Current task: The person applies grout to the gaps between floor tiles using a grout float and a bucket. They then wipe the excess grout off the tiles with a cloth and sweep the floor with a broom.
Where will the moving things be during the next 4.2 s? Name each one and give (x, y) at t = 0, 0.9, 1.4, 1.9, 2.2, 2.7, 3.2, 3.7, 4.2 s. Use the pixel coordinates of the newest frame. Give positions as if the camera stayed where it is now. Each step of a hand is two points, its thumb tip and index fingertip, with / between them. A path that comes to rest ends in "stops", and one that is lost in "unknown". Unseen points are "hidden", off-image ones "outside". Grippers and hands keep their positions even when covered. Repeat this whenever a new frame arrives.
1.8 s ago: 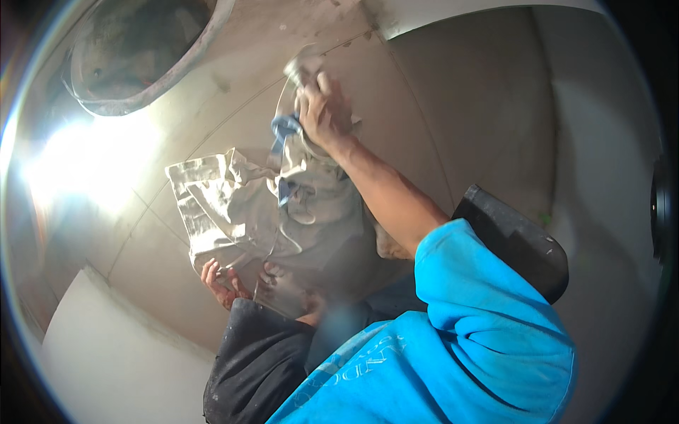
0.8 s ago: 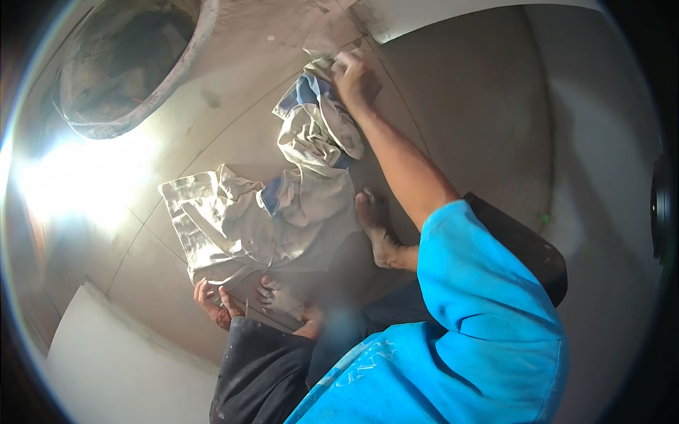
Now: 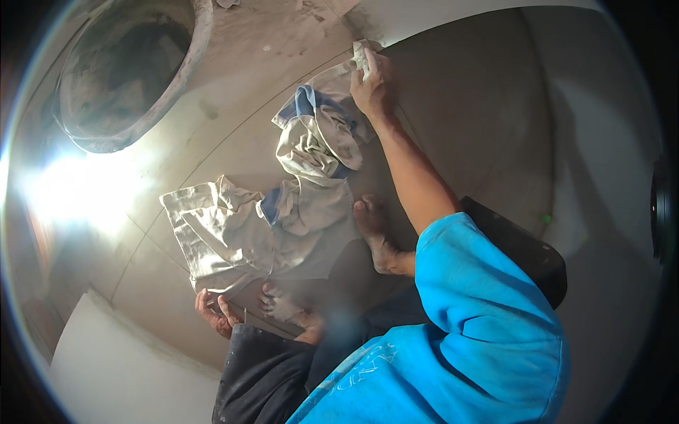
beige and blue cloth rag: (280, 209) (278, 205) (277, 208) (276, 212) (272, 217) (247, 234) (216, 246) (197, 297) (166, 244)
left hand: (218, 297)/(203, 290) (214, 299)/(200, 292) (214, 301)/(199, 293) (215, 299)/(200, 292) (215, 299)/(199, 292) (216, 299)/(200, 292) (230, 293)/(205, 285) (203, 311)/(182, 304) (201, 306)/(187, 309)
right hand: (362, 70)/(365, 57) (358, 52)/(360, 48) (361, 54)/(362, 50) (350, 59)/(352, 54) (350, 50)/(353, 40) (311, 92)/(307, 84) (293, 108)/(310, 79) (249, 292)/(224, 290) (161, 205)/(145, 203)

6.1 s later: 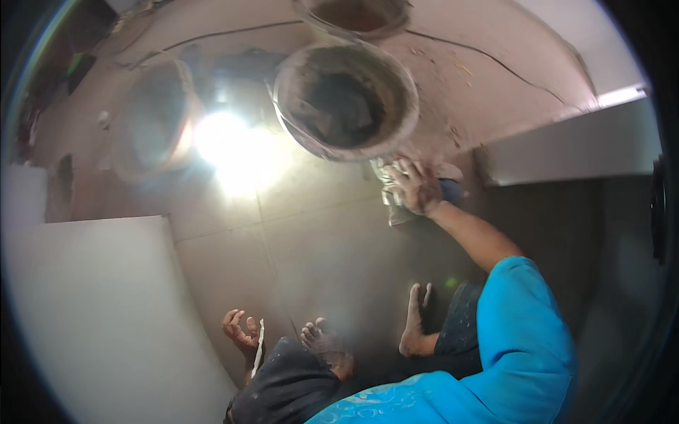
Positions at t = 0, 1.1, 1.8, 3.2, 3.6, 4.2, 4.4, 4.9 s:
beige and blue cloth rag: (416, 189) (434, 131) stops
right hand: (396, 188)/(391, 170) (542, 414)/(527, 393) unknown

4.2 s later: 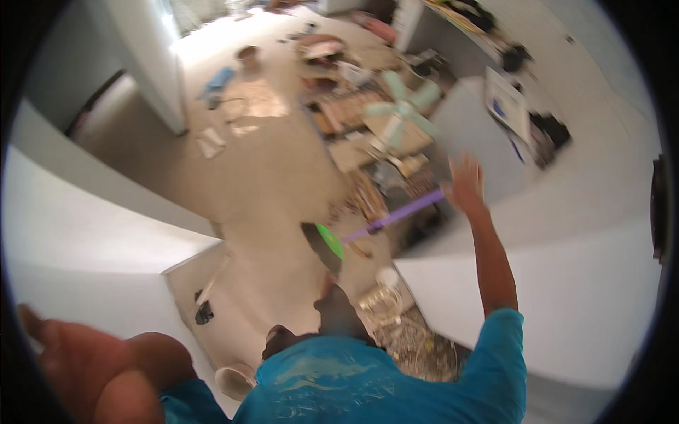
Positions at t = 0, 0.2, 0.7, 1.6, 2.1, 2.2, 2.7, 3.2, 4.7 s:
green broom with purple handle: (382, 223) (384, 224) (363, 265) (256, 352) (289, 403) (286, 410) outside outside outside
right hand: (452, 183)/(459, 156) (446, 184)/(443, 175) (374, 271)/(375, 265) (215, 381)/(217, 382) (240, 415)/(238, 414) (246, 420)/(243, 418) outside outside outside

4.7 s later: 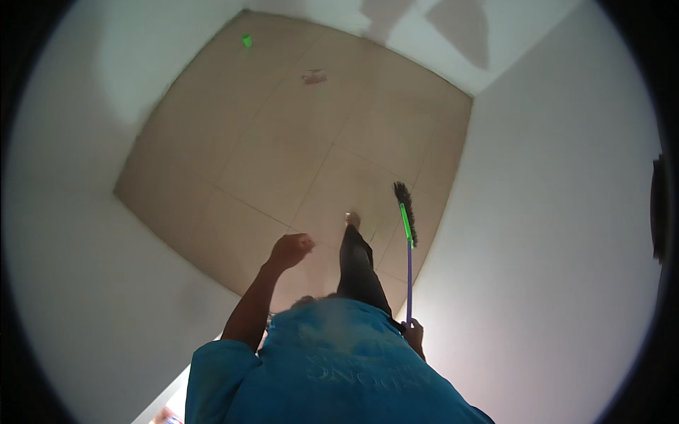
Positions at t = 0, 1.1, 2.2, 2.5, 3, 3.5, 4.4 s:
green broom with purple handle: (410, 276) (395, 125) (255, 33) (233, 43) (205, 74) (233, 30) (170, 60)
left hand: (308, 249)/(305, 247) (205, 169)/(206, 177) (146, 118)/(150, 123) (171, 145)/(177, 151) (182, 124)/(187, 129) (164, 187)/(172, 191) (136, 140)/(137, 146)
right hand: (401, 323)/(404, 320) (405, 149)/(405, 151) (252, 42)/(255, 43) (235, 40)/(240, 41) (209, 74)/(211, 75) (232, 35)/(236, 36) (172, 58)/(176, 60)

